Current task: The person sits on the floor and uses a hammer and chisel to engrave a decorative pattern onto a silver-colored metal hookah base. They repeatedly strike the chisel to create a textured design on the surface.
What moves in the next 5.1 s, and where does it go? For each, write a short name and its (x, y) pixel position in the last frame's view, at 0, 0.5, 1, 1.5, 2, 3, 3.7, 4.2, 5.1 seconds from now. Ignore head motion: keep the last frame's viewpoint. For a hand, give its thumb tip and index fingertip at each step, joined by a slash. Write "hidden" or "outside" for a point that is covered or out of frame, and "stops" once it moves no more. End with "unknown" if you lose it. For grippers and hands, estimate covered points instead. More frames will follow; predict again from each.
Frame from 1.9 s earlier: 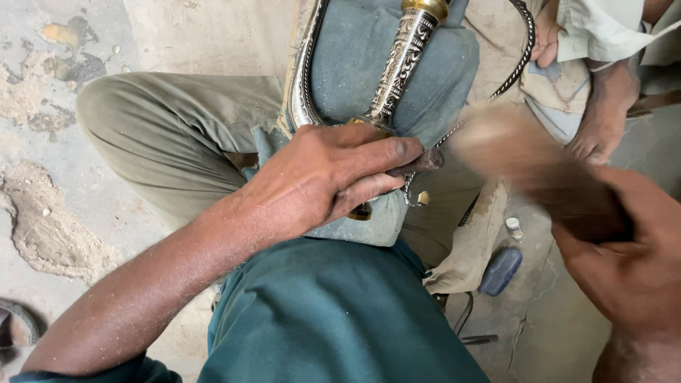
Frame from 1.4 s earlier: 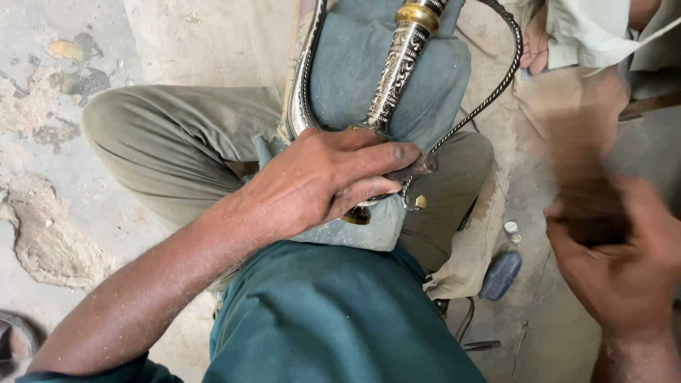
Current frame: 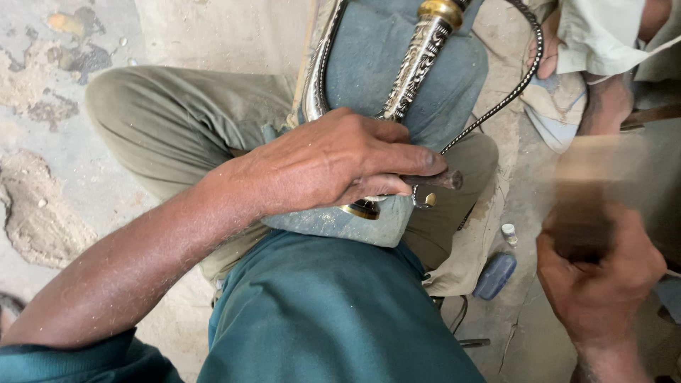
steel chisel: (436, 179) (440, 174) (441, 173) (440, 171) (438, 169) (383, 196) (276, 164) (360, 119) (460, 130)
wooden mallet stick: (583, 200) (570, 196) (595, 195) (551, 197) (630, 204) (619, 245) (555, 260) (532, 205) (571, 152)
left hand: (410, 200)/(442, 165) (414, 193)/(454, 162) (417, 191)/(447, 158) (420, 193)/(451, 156) (417, 191)/(450, 153) (364, 201)/(385, 179) (297, 182)/(287, 162) (374, 157)/(369, 135) (449, 158)/(469, 118)
right hand: (546, 223)/(569, 213) (533, 223)/(552, 212) (545, 225)/(572, 212) (541, 219)/(563, 214) (553, 228)/(579, 222) (512, 234)/(546, 234) (413, 223)/(433, 216) (408, 218)/(425, 208) (525, 206)/(545, 184)

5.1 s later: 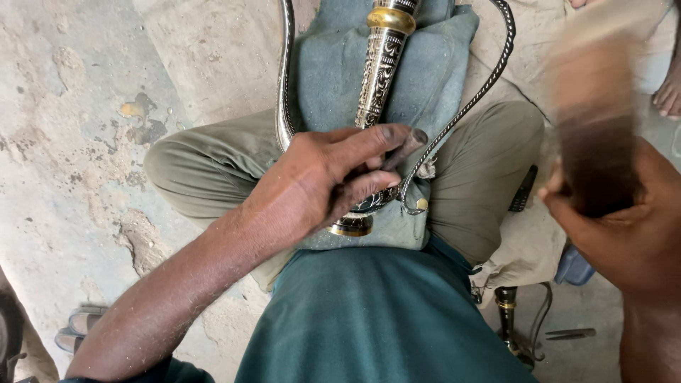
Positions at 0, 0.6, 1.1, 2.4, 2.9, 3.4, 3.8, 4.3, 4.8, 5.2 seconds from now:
steel chisel: (404, 151) (408, 167) (410, 171) (399, 168) (394, 167) (392, 163) (392, 164) (393, 166) (394, 172) (402, 174)
wooden mallet stick: (594, 122) (521, 161) (617, 120) (611, 175) (518, 168) (595, 124) (561, 138) (608, 147) (538, 167) (544, 179)
left hand: (397, 183)/(415, 135) (402, 191)/(419, 143) (395, 194)/(415, 155) (384, 197)/(406, 155) (382, 198)/(405, 150) (382, 194)/(404, 146) (383, 196)/(404, 142) (381, 196)/(404, 148) (382, 203)/(409, 149) (383, 204)/(411, 158)
right hand: (547, 196)/(563, 169) (560, 194)/(564, 153) (542, 188)/(552, 161) (539, 195)/(552, 166) (545, 202)/(548, 175) (541, 197)/(549, 171) (546, 197)/(555, 168) (562, 195)/(572, 178) (561, 213)/(573, 182) (549, 218)/(564, 194)

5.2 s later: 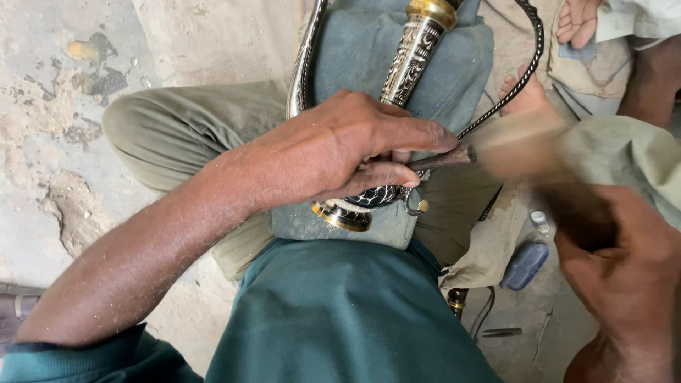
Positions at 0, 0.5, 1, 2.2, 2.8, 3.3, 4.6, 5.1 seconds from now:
steel chisel: (441, 161) (438, 169) (443, 187) (432, 125) (471, 141) (465, 157) (459, 153) (469, 151)
wooden mallet stick: (553, 183) (587, 181) (636, 257) (627, 203) (638, 223) (639, 172) (634, 224) (577, 172)
left hand: (417, 189)/(452, 145) (419, 193)/(463, 156) (412, 203)/(459, 164) (414, 161)/(442, 106) (436, 173)/(468, 123) (445, 179)/(479, 137) (433, 177)/(463, 137) (448, 178)/(493, 129)
right hand: (553, 219)/(571, 197) (549, 220)/(571, 197) (522, 223)/(562, 216) (517, 222)/(552, 200) (564, 219)/(606, 184) (522, 226)/(552, 204) (541, 220)/(563, 216) (539, 235)/(560, 211)

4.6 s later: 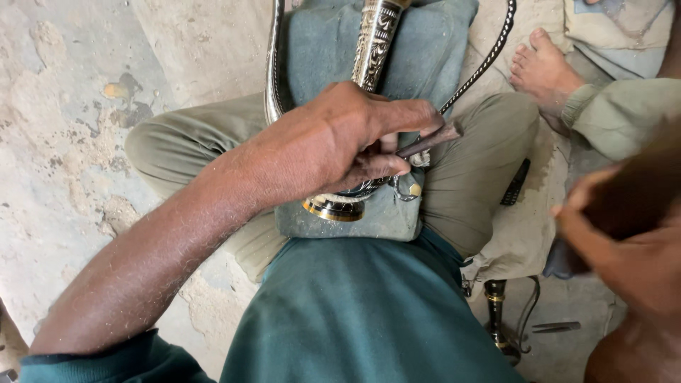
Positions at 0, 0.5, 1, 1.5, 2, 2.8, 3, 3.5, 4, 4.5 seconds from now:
steel chisel: (428, 143) (429, 140) (344, 100) (381, 138) (382, 141) (319, 185) (323, 198) (387, 242) (403, 249) (395, 248)
wooden mallet stick: (644, 197) (568, 144) (530, 168) (599, 190) (503, 113) (540, 123) (473, 162) (430, 208) stops
blue plastic case: (562, 262) (562, 262) (562, 262) (562, 262) (562, 262) (562, 262) (562, 262) (577, 236) (596, 281) (596, 281)
left hand: (405, 170)/(430, 126) (414, 169)/(448, 114) (363, 151)/(350, 86) (378, 172)/(380, 137) (394, 162)/(390, 138) (385, 191)/(391, 159) (385, 200)/(391, 168) (407, 253)/(415, 223) (408, 267)/(430, 234) (396, 257)/(418, 236)
right hand: (555, 202)/(579, 195) (553, 220)/(574, 190) (486, 211)/(503, 200) (529, 206)/(578, 158) (591, 185)/(618, 143) (541, 197)/(568, 159) (444, 215)/(477, 178) (566, 236)/(589, 240) (495, 214)/(516, 199) (468, 204)/(488, 184)

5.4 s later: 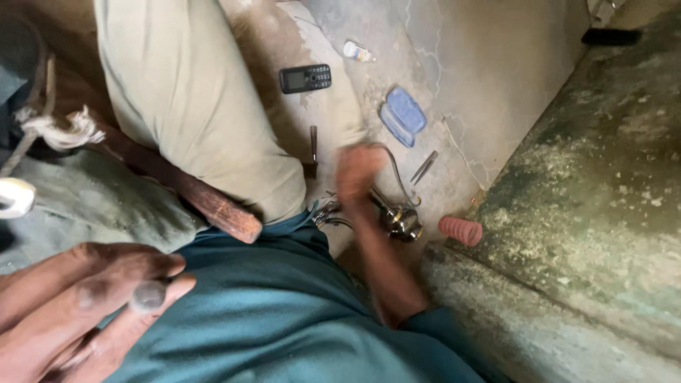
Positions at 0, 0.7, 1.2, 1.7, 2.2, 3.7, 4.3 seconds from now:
steel chisel: (151, 295) (206, 274) (221, 303) (225, 293) (201, 346) (77, 357) outside
wooden mallet stick: (176, 183) (176, 183) (176, 183) (176, 183) (176, 183) (176, 183) (211, 198)
small dark metal ewer: (396, 216) (396, 216) (396, 216) (432, 223) (411, 209) stops
beige ground cloth: (335, 112) (327, 94) (90, 308) stops
left hand: (176, 283)/(163, 264) (218, 277)/(216, 253) (213, 312)/(225, 280) (204, 312)/(233, 278) (207, 377)/(199, 360) (112, 375)/(74, 350) outside
right hand: (333, 158)/(345, 150) (301, 170)/(305, 150) (417, 180)/(427, 173) (411, 212)/(423, 196) (370, 195)/(377, 176) (361, 150)/(372, 127) (170, 181)/(137, 154)

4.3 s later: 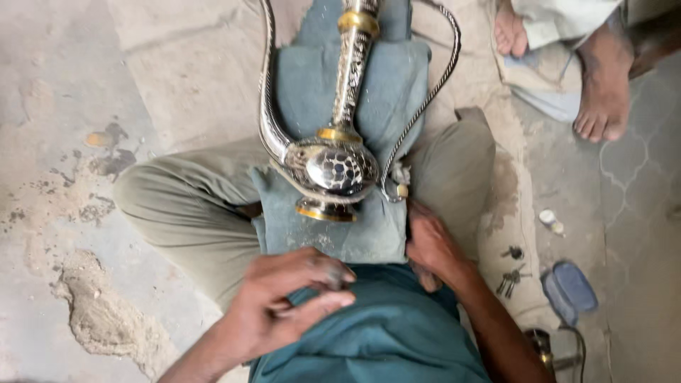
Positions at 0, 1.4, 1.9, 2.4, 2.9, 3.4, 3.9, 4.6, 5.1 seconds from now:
steel chisel: (333, 277) (347, 109) (360, 122) (370, 143) (342, 122) (315, 195) (405, 270) (397, 266) (410, 290)
wooden mallet stick: (422, 261) (499, 146) (460, 82) (366, 85) (501, 168) (462, 202) stops
black keypad phone: hidden (397, 170) (397, 170) (397, 170) (397, 170) (440, 171) (510, 120) (517, 127) (551, 157)
left hand: (345, 300)/(341, 285) (344, 149)/(356, 91) (353, 163)/(374, 103) (371, 173)/(398, 126) (355, 169)/(356, 137) (353, 224)/(354, 188) (407, 276)/(413, 254) (395, 274)/(402, 256) (399, 292)/(409, 270)
right hand: (400, 233)/(394, 207) (467, 201)/(482, 165) (508, 159)/(518, 132) (502, 158)/(512, 126) (501, 214)/(511, 175) (436, 199)/(451, 174) (464, 151)/(471, 139) (482, 161)/(459, 145) (537, 184)/(529, 173)

